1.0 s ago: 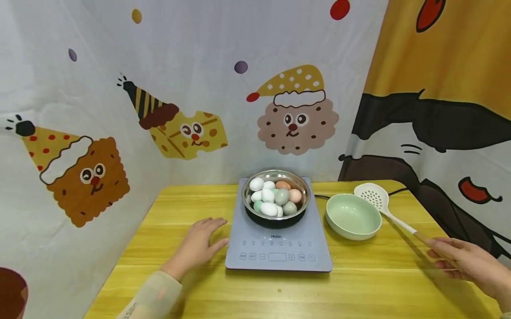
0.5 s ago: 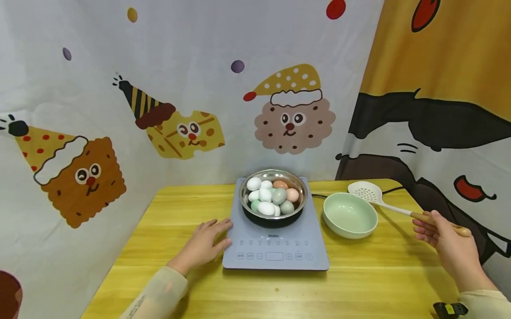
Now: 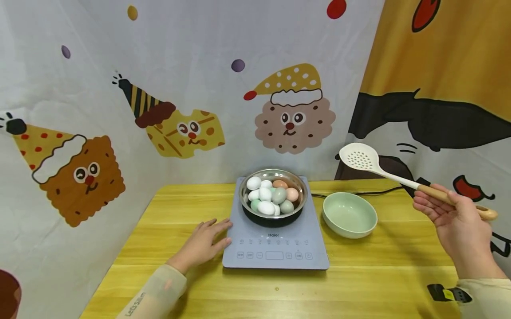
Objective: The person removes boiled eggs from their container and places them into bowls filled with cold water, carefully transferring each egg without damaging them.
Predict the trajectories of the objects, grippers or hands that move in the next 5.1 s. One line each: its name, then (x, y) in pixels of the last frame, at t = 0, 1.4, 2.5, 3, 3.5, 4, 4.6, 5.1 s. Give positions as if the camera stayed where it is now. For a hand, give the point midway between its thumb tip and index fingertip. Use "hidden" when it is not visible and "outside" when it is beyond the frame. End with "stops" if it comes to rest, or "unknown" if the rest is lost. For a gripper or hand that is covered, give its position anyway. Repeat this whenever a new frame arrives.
white slotted spoon with wooden handle: (407, 183) (327, 184) (326, 198) (327, 201) (331, 200) (331, 200) (318, 190) (333, 184)
gray-green egg: (279, 196) (279, 196) (274, 197) (274, 196) (278, 200) (278, 207) (275, 208) (280, 208)
right hand: (442, 185) (348, 189) (344, 201) (351, 213) (357, 211) (351, 202) (327, 188) (359, 185)

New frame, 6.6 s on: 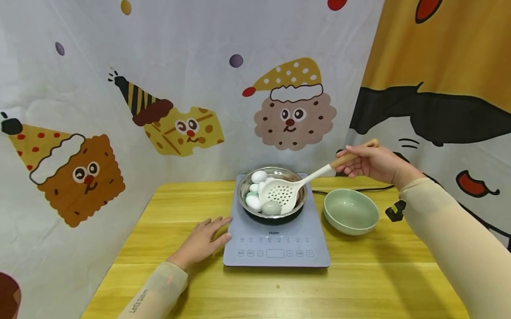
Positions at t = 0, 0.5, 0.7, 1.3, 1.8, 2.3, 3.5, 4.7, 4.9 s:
white slotted spoon with wooden handle: (321, 172) (321, 177) (321, 178) (365, 170) (412, 195) (405, 199) (356, 177) (295, 203) (296, 198)
gray-green egg: (271, 208) (270, 199) (270, 203) (305, 184) (341, 205) (338, 213) stops
right hand: (344, 154) (344, 157) (346, 158) (401, 152) (453, 180) (438, 187) (389, 197) (317, 223) (317, 216)

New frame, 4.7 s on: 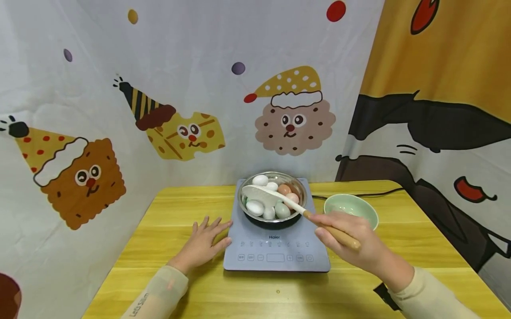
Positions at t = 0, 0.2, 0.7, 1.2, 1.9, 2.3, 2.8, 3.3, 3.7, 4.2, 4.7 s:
white slotted spoon with wooden handle: (295, 206) (296, 202) (305, 210) (307, 212) (315, 211) (347, 206) (409, 212) (418, 218) (415, 223) stops
white egg: (255, 207) (255, 207) (255, 207) (256, 205) (259, 203) (284, 193) (345, 190) (357, 195) (354, 201) (352, 207) (351, 208)
right hand: (317, 226) (317, 219) (328, 213) (334, 209) (347, 207) (385, 204) (462, 217) (476, 224) (468, 228) (461, 229) (452, 226)

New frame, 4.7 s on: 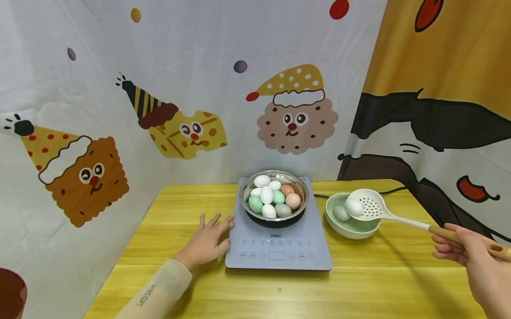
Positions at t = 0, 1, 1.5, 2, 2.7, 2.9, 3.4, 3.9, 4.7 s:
white slotted spoon with wooden handle: (415, 223) (408, 227) (397, 202) (313, 190) (308, 193) (308, 197) (315, 201) (318, 201) (365, 185)
white egg: (354, 207) (348, 218) (340, 221) stops
white egg: (267, 195) (267, 195) (267, 195) (267, 195) (268, 200) (268, 199) (268, 192) (269, 196) (305, 177)
right hand: (455, 225) (435, 231) (422, 218) (333, 208) (330, 208) (331, 205) (343, 193) (346, 194) (402, 183)

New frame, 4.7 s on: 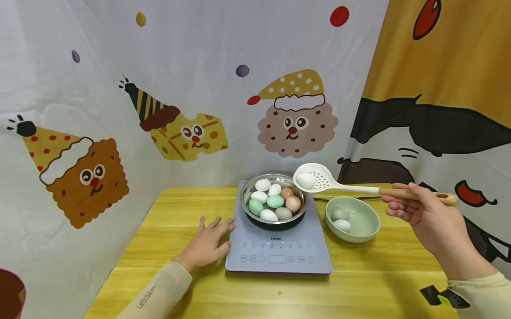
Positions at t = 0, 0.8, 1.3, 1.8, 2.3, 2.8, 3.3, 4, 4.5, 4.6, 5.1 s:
white slotted spoon with wooden handle: (366, 189) (397, 207) (417, 219) (401, 217) (388, 219) (393, 218) (352, 187) (291, 200) (290, 200) (292, 197) (301, 200)
white egg: (306, 180) (338, 202) (361, 217) (357, 222) (357, 226) stops

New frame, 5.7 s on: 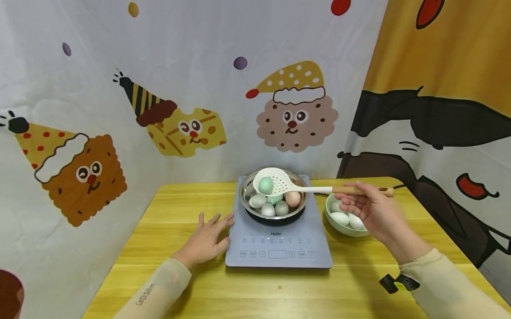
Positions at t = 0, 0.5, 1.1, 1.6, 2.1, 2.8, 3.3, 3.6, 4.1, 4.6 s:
white slotted spoon with wooden handle: (319, 190) (402, 200) (419, 217) (421, 213) (426, 203) (352, 188) (299, 190) (290, 194) (287, 195) (300, 193)
mint green egg: (266, 185) (335, 189) (352, 203) (350, 203) (359, 210) (359, 210) (359, 210) (359, 210) (359, 210) hidden
right hand: (352, 184) (443, 199) (461, 218) (454, 212) (456, 210) (375, 208) (316, 208) (303, 211) (301, 204) (321, 185)

